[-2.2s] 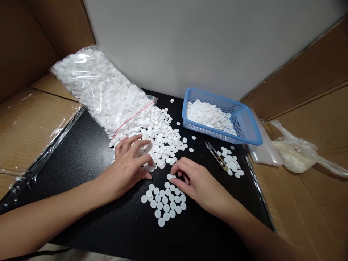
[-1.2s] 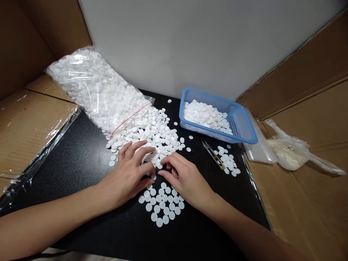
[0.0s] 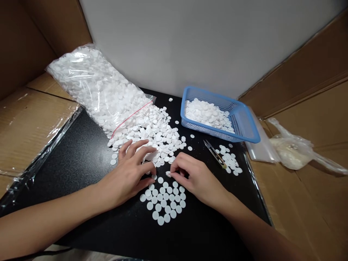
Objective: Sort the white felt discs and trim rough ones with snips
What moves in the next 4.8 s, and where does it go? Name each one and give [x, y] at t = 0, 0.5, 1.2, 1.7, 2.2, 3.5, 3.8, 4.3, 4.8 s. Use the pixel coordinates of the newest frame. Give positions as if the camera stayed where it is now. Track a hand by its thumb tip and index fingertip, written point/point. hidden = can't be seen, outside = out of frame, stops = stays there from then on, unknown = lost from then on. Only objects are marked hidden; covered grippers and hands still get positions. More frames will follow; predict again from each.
left hand: [152, 176]/[152, 176] [154, 175]/[154, 178] [147, 167]/[146, 170] [155, 173]/[153, 176] [143, 165]/[143, 167] [151, 171]/[151, 171] [151, 171]/[148, 171] [155, 171]/[152, 172] [154, 172]/[152, 176]
right hand: [172, 171]/[173, 176] [175, 174]/[168, 178] [181, 169]/[176, 175] [174, 181]/[158, 187] [158, 177]/[149, 177] [161, 170]/[158, 170] [169, 175]/[164, 176] [171, 174]/[166, 174] [168, 171]/[165, 170]

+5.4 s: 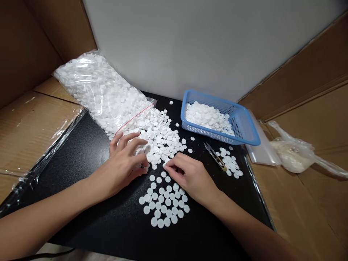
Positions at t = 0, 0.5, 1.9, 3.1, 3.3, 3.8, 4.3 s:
white felt disc: hidden hidden hidden [176, 171] [177, 172] [178, 174] [167, 176]
white felt disc: [165, 165] [173, 171] [171, 174] hidden hidden hidden hidden
left hand: [145, 165]/[144, 167] [150, 165]/[147, 167] [149, 163]/[146, 170] [158, 188]/[165, 182] [160, 195]/[169, 187] [166, 227]/[179, 187] [164, 183]/[162, 181]
right hand: [167, 166]/[167, 172] [175, 167]/[175, 174] [178, 169]/[178, 173] [179, 167]/[175, 170] [180, 168]/[176, 172] [179, 173]/[180, 174] [167, 176]/[170, 171]

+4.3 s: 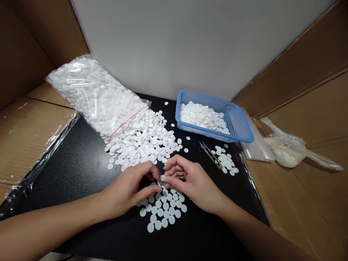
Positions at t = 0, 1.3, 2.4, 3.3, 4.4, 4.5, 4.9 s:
metal thread snips: [211, 155] [208, 150] [163, 184] [162, 182] hidden hidden hidden
white felt disc: [163, 178] [156, 178] [156, 179] [157, 182] hidden hidden hidden
left hand: [160, 185]/[158, 182] [156, 178]/[158, 179] [161, 180]/[159, 181] [163, 183]/[162, 186] [160, 201]/[162, 205] [157, 206]/[161, 214] [159, 197]/[171, 189]
right hand: [163, 178]/[165, 173] [204, 148]/[208, 148] [167, 183]/[155, 169] [166, 182]/[156, 170] [185, 158]/[182, 150] [192, 154]/[192, 149] [179, 160]/[174, 159]

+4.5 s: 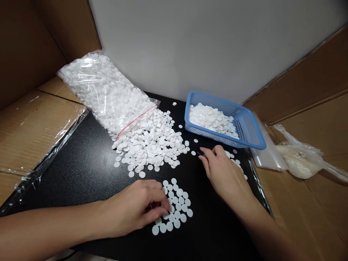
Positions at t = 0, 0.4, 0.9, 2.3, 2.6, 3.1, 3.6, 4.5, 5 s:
left hand: [163, 208]/[167, 215] [165, 198]/[177, 191] [167, 198]/[168, 200] [156, 175]/[169, 169] [154, 174]/[169, 164] [150, 169]/[165, 159] [152, 179]/[169, 172] [145, 163]/[159, 150] [163, 174]/[164, 174]
right hand: [200, 156]/[199, 151] [186, 162]/[181, 160] [169, 176]/[168, 181] [182, 178]/[181, 182] [177, 182]/[171, 183] [182, 182]/[184, 189] [180, 172]/[178, 177] [168, 176]/[162, 175] [176, 168]/[171, 168]

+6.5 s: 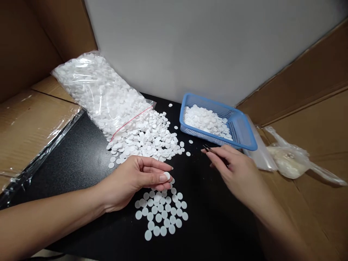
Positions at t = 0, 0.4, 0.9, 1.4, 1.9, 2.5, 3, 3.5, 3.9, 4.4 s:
metal thread snips: [208, 150] [174, 175] [170, 178] [169, 178] [169, 178] [169, 179] [170, 179] [171, 180] [170, 181] [177, 171]
white felt disc: [167, 175] [165, 174] [167, 179] [166, 177] [167, 178] stops
left hand: [174, 177]/[170, 170] [172, 173]/[169, 174] [175, 180]/[171, 178] [173, 176]/[169, 180] [173, 179]/[172, 180] [174, 179]/[172, 180] [174, 181]/[172, 181] [175, 180]/[173, 180] [175, 182]/[173, 185] [173, 181]/[173, 180]
right hand: [206, 154]/[201, 158] [179, 178]/[166, 160] [177, 180]/[166, 165] [177, 180]/[167, 165] [176, 180]/[167, 166] [177, 180]/[167, 167] [178, 180]/[167, 167] [178, 180]/[168, 168] [178, 181]/[168, 170] [186, 173]/[176, 162]

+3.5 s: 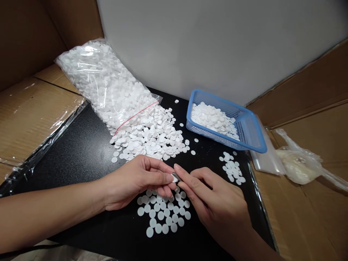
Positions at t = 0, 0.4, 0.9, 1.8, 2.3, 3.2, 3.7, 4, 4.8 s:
metal thread snips: [178, 178] [177, 179] [184, 169] [177, 180] [177, 180] [219, 152] [220, 159] [221, 163] [221, 163]
left hand: [183, 178]/[179, 178] [182, 181]/[179, 183] [180, 179]/[179, 178] [178, 183]/[177, 183] [179, 183]/[178, 185] [171, 201]/[182, 187] [166, 199]/[180, 190] [151, 162]/[156, 161] [164, 171]/[164, 170]
right hand: [184, 178]/[174, 165] [185, 180]/[174, 167] [193, 171]/[183, 159] [184, 181]/[173, 169] [185, 182]/[174, 171] [218, 152]/[220, 155] [210, 148]/[206, 151] [167, 161]/[159, 159] [181, 174]/[181, 172]

